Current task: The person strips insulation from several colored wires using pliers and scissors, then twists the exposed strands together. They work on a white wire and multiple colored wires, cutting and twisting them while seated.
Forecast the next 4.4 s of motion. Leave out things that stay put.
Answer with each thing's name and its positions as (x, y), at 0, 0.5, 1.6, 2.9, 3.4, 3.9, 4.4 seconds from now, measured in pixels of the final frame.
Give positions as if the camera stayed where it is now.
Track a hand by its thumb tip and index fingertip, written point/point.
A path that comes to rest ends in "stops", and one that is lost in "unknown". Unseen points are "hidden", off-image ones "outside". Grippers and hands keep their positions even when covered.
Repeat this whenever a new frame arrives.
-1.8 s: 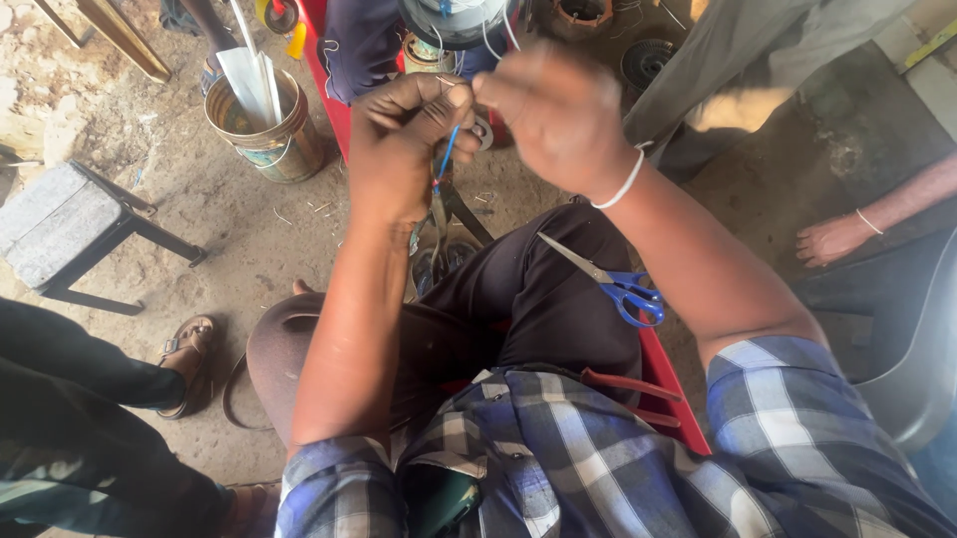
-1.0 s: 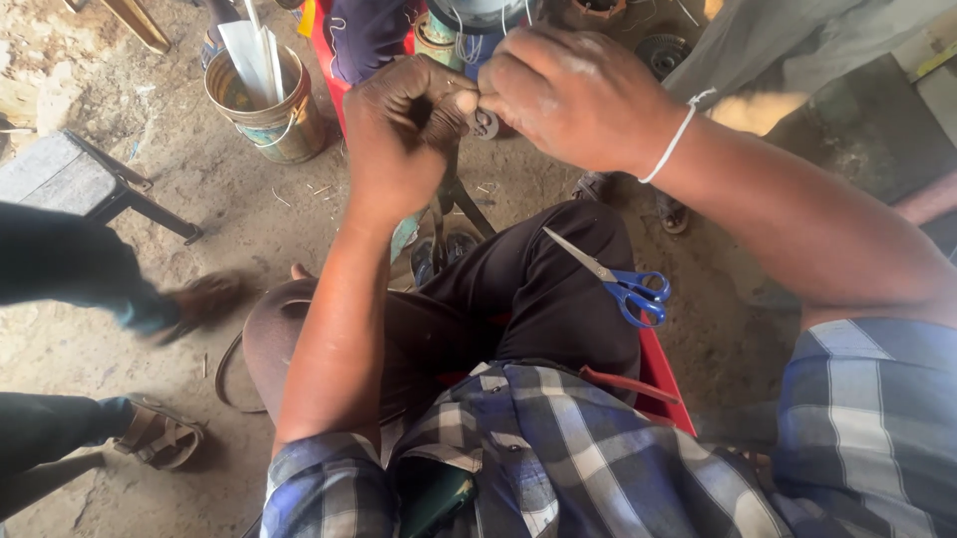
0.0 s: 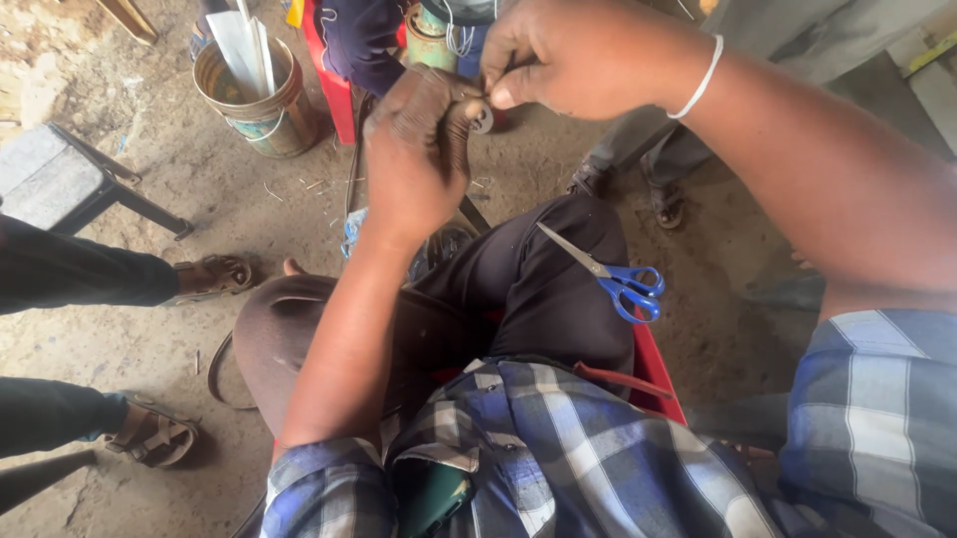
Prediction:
red-handled pliers: (610, 380) (610, 380) (610, 380) (610, 380) (610, 380) (642, 324) (549, 202)
cable with colored wires: (464, 112) (474, 143) (455, 134) (427, 114) (435, 115) (442, 117) (450, 118)
left hand: (475, 100)/(472, 100) (474, 97)/(475, 104) (462, 112)/(472, 110) (452, 103)/(448, 109) (382, 154)/(383, 147) (386, 159)/(383, 153) (451, 111)/(443, 115)
right hand: (497, 103)/(500, 89) (513, 120)/(498, 101) (496, 120)/(499, 99) (485, 121)/(485, 100) (637, 336)/(627, 306) (659, 346)/(613, 357) (567, 258)/(537, 216)

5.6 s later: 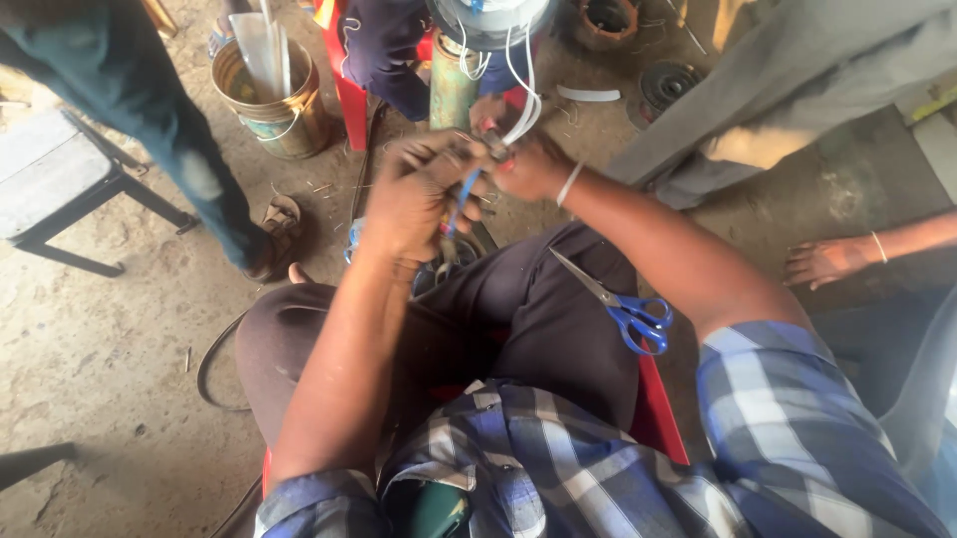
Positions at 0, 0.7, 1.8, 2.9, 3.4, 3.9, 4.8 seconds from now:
red-handled pliers: (496, 140) (582, 210) (469, 134) (540, 186) (504, 177) (493, 169) (488, 170)
cable with colored wires: (465, 188) (470, 145) (443, 189) (446, 151) (406, 161) (412, 175) (423, 152)
white lead wires: (526, 108) (526, 108) (526, 108) (526, 108) (526, 108) (448, 99) (466, 102)
left hand: (468, 140)/(480, 151) (473, 163)/(471, 139) (444, 158)/(451, 168) (455, 170)/(448, 144) (437, 152)/(437, 167) (416, 206)/(394, 158) (426, 133)/(437, 135)
right hand: (473, 159)/(474, 118) (595, 249)/(580, 263) (457, 155)/(452, 110) (552, 229)/(545, 217) (500, 206)/(494, 162) (482, 198)/(479, 166) (477, 191)/(479, 154)

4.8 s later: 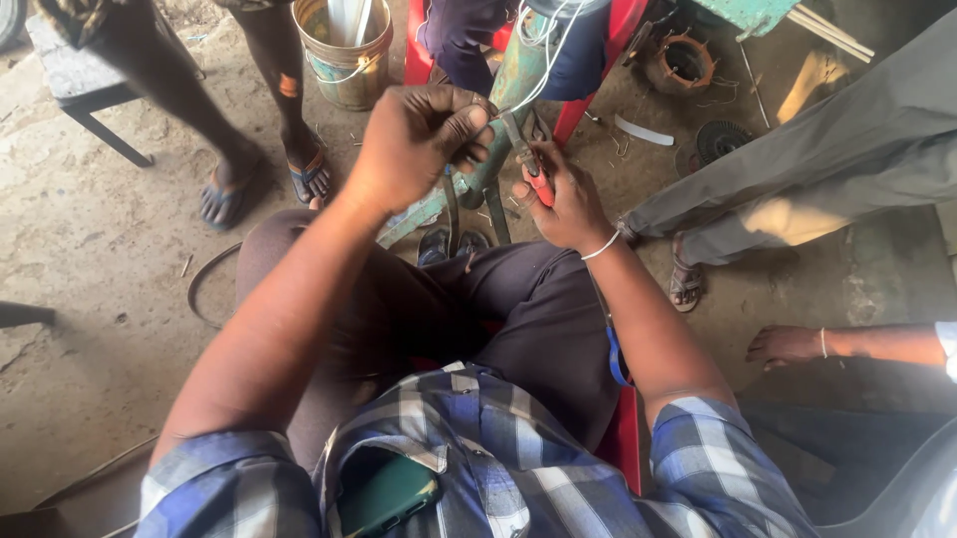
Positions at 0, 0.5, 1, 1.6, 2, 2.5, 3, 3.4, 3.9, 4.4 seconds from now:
cable with colored wires: (476, 129) (477, 123) (466, 132) (475, 122) (480, 119) (478, 115) (454, 94) (455, 97) (476, 121) (460, 91)
left hand: (485, 110)/(494, 117) (478, 111)/(472, 131) (480, 136)/(462, 100) (485, 124)/(484, 114) (484, 133)/(485, 105) (485, 105)/(482, 110) (465, 141)/(483, 97) (462, 148)/(483, 99) (479, 125)/(483, 118) (476, 136)/(485, 107)

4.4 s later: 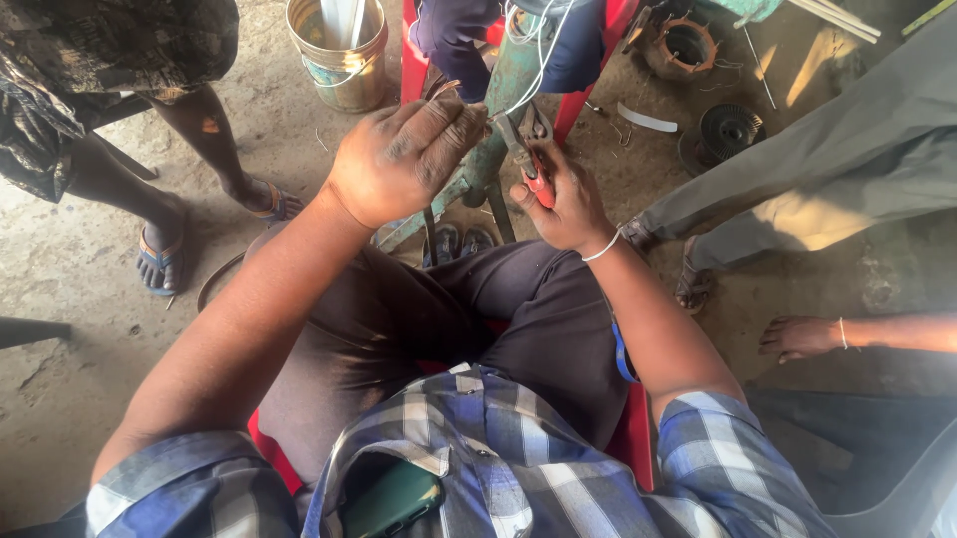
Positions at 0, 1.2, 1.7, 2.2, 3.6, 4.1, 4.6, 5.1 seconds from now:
red-handled pliers: (529, 167) (537, 177) (537, 178) (575, 221) (491, 127) (466, 133) (497, 185) (578, 185)
cable with colored wires: (452, 94) (487, 137) (489, 133) (427, 110) (438, 126) (431, 125) (423, 90) (434, 84)
white lead wires: (535, 78) (552, 88) (558, 81) (539, 80) stops
left hand: (470, 139)/(477, 110) (490, 150)/(485, 133) (489, 144)/(484, 130) (495, 178)/(501, 141) (465, 167)/(468, 144) (454, 161)/(457, 145) (433, 131)/(445, 114) (477, 123)/(475, 118)
right hand: (509, 187)/(523, 150) (518, 196)/(533, 143) (523, 202)/(533, 161) (567, 267)/(576, 259) (459, 157)/(465, 80) (435, 168)/(432, 95) (497, 222)/(494, 201) (575, 212)/(582, 238)

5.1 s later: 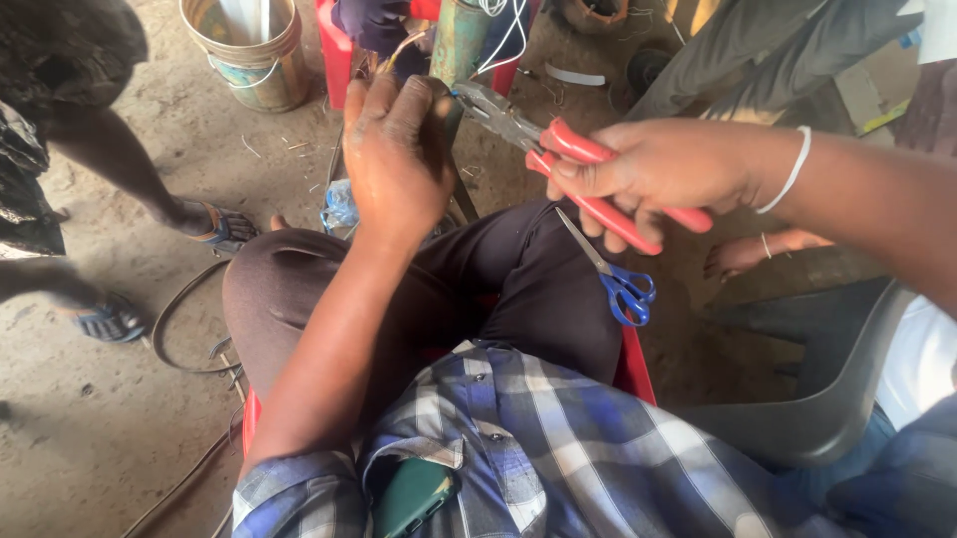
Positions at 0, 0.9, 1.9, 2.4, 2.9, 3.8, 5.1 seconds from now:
red-handled pliers: (550, 148) (568, 168) (521, 179) (511, 181) (518, 180) (444, 133) (467, 169)
cable with colored wires: (392, 67) (402, 87) (406, 78) (398, 78) (394, 88) (407, 137) (393, 111)
left hand: (442, 101)/(439, 96) (456, 121)/(451, 112) (440, 108)/(447, 90) (439, 115)/(445, 98) (442, 123)/(436, 112) (437, 161)/(433, 162) (438, 149)/(426, 151)
right hand: (555, 175)/(560, 199) (576, 206)/(573, 209) (565, 206)/(492, 211) (545, 196)/(486, 216) (528, 216)/(514, 206) (430, 140)/(429, 90) (459, 186)/(453, 142)

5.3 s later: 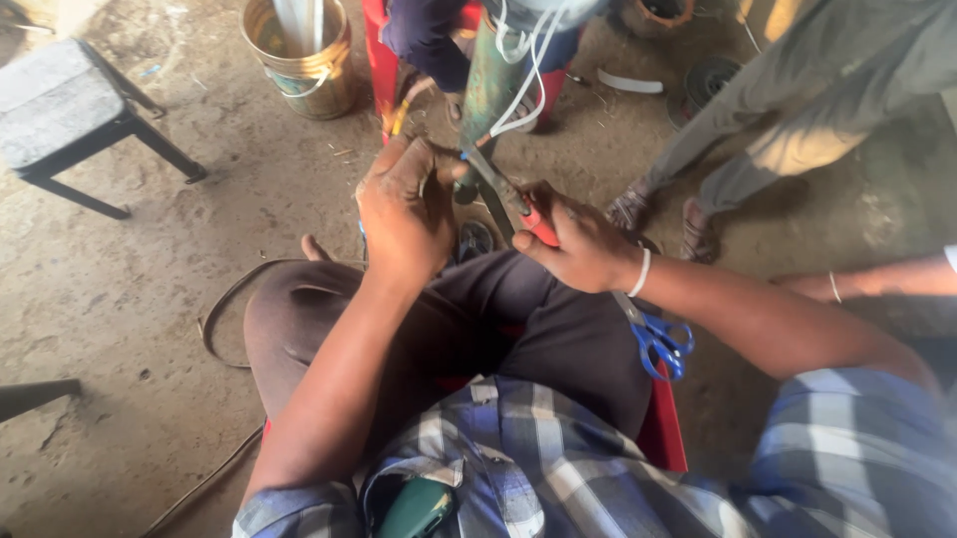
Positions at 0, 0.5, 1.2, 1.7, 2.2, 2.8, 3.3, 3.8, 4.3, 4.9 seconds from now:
red-handled pliers: (523, 209) (569, 200) (582, 218) (503, 173) (459, 168) (489, 190) (560, 210) (589, 275) (604, 252) (556, 236)
cable with colored wires: (401, 120) (390, 115) (402, 126) (424, 142) (439, 175) (418, 181) (386, 119) (482, 130) (507, 131) (513, 123)
left hand: (455, 165)/(449, 164) (468, 168)/(472, 134) (470, 169)/(476, 139) (465, 178)/(460, 175) (446, 204)/(452, 210) (441, 181)/(441, 186) (468, 172)/(471, 152) (501, 143)/(504, 129) (513, 152)/(521, 135) (524, 152)/(524, 140)
right hand: (518, 241)/(519, 199) (559, 245)/(580, 228) (583, 257)/(593, 228) (500, 185)/(490, 132) (454, 159)/(447, 122) (490, 209)/(488, 160) (561, 254)/(575, 236) (590, 307)/(564, 284) (620, 284)/(582, 260) (604, 242)/(520, 249)

